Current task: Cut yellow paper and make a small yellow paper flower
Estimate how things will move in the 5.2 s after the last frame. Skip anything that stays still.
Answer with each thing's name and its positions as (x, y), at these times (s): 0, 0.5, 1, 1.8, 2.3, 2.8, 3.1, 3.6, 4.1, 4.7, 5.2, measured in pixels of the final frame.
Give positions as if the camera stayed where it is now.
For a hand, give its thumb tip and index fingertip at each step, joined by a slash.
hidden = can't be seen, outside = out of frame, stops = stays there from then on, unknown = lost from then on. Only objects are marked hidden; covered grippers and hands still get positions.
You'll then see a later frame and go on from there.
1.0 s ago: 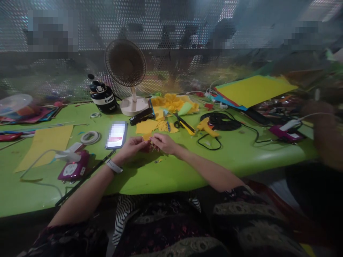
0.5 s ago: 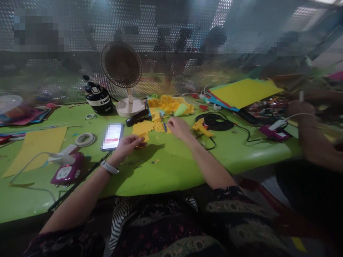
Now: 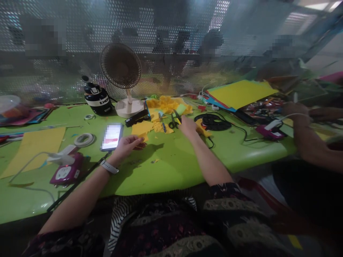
black-handled scissors: (173, 121) (173, 122) (176, 122) (148, 129) (143, 141) (143, 140) (140, 141) stops
small folded yellow paper: (143, 138) (143, 139) (143, 138) (139, 138) (139, 138) (136, 136) (135, 136) (136, 137) stops
left hand: (145, 139)/(143, 142) (145, 139)/(143, 143) (145, 139)/(142, 142) (140, 134)/(138, 136) (139, 134)/(138, 135) (136, 131)/(134, 133) (135, 130)/(133, 132) (136, 131)/(134, 133) (136, 132)/(135, 134) (137, 131)/(134, 134) (138, 133)/(136, 136)
right hand: (180, 126)/(182, 120) (172, 125)/(176, 124) (175, 127)/(181, 126) (159, 137)/(158, 129) (153, 150)/(151, 145) (144, 144)/(153, 143) (143, 145)/(150, 146) stops

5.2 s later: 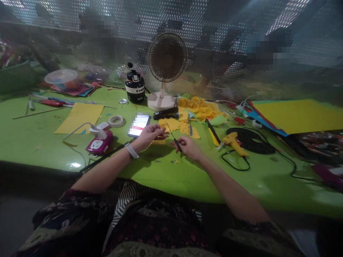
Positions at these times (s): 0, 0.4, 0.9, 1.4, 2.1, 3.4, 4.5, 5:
left hand: (166, 129)/(163, 131) (165, 128)/(162, 129) (166, 129)/(163, 129) (164, 128)/(162, 128) (165, 129)/(163, 128) (164, 128)/(163, 128) (163, 130)/(162, 128) (168, 137)/(163, 133)
right hand: (167, 142)/(176, 146) (168, 142)/(177, 147) (168, 142)/(176, 147) (168, 143)/(177, 147) (168, 142)/(177, 147) (168, 142)/(177, 148) (171, 138)/(179, 141) (177, 143)/(181, 142)

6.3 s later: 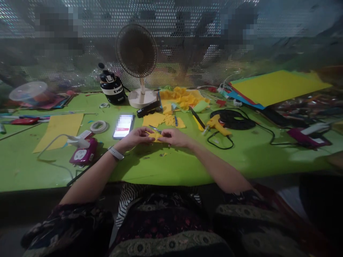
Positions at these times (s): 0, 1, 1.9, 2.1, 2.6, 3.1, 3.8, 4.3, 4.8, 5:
left hand: (155, 140)/(153, 134) (155, 138)/(151, 136) (157, 137)/(157, 134) (156, 138)/(159, 134) (158, 139)/(159, 138) (158, 139)/(157, 138) (157, 137)/(154, 139) (158, 140)/(157, 139) (158, 141)/(157, 140) (157, 140)/(155, 138)
right hand: (157, 140)/(163, 142) (185, 122)/(187, 123) (160, 137)/(159, 133) (160, 137)/(159, 133) (159, 139)/(157, 134) (158, 135)/(164, 139) (157, 136)/(164, 139) (157, 135)/(164, 139) (156, 138)/(161, 138) (156, 136)/(162, 137)

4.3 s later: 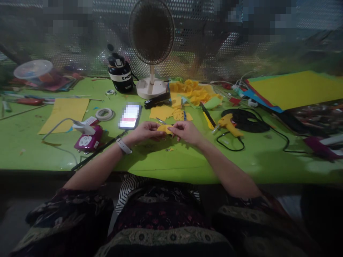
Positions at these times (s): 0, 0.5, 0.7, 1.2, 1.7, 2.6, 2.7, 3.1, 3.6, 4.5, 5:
black stapler: (157, 101) (157, 101) (157, 101) (157, 101) (161, 98) (148, 130) (148, 130) (150, 132) (154, 134) (150, 137) (150, 138)
small folded yellow paper: (165, 129) (165, 130) (166, 129) (167, 126) (165, 130) (169, 127) (169, 129) (169, 130) (168, 134) (167, 137) (167, 137)
left hand: (165, 134)/(164, 133) (165, 135)/(164, 134) (164, 133)/(162, 132) (151, 108)/(150, 105) (159, 103)/(159, 97) (147, 135)/(146, 128) (148, 136)/(146, 129) (148, 138)/(148, 130) (152, 140)/(152, 132) (159, 158)/(159, 146) (161, 155)/(159, 146)
right hand: (165, 129)/(172, 134) (164, 132)/(169, 133) (164, 130)/(170, 131) (169, 127)/(174, 128) (167, 131)/(171, 132) (172, 128)/(177, 129) (171, 129)/(176, 131) (170, 131)/(175, 132) (167, 135)/(169, 133) (166, 138)/(165, 133) (166, 138)/(166, 133)

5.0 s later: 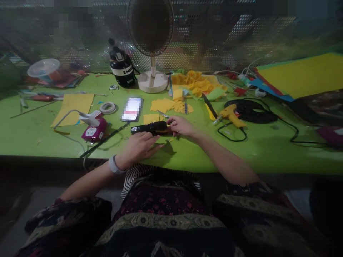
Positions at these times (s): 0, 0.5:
left hand: (161, 144)/(159, 136) (166, 108)/(165, 112)

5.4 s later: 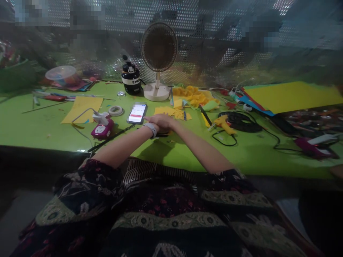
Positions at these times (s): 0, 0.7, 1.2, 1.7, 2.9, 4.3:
black stapler: hidden hidden (160, 131) (159, 129) (175, 91) (175, 97)
small folded yellow paper: hidden hidden (171, 130) (170, 131) (187, 106) (172, 117)

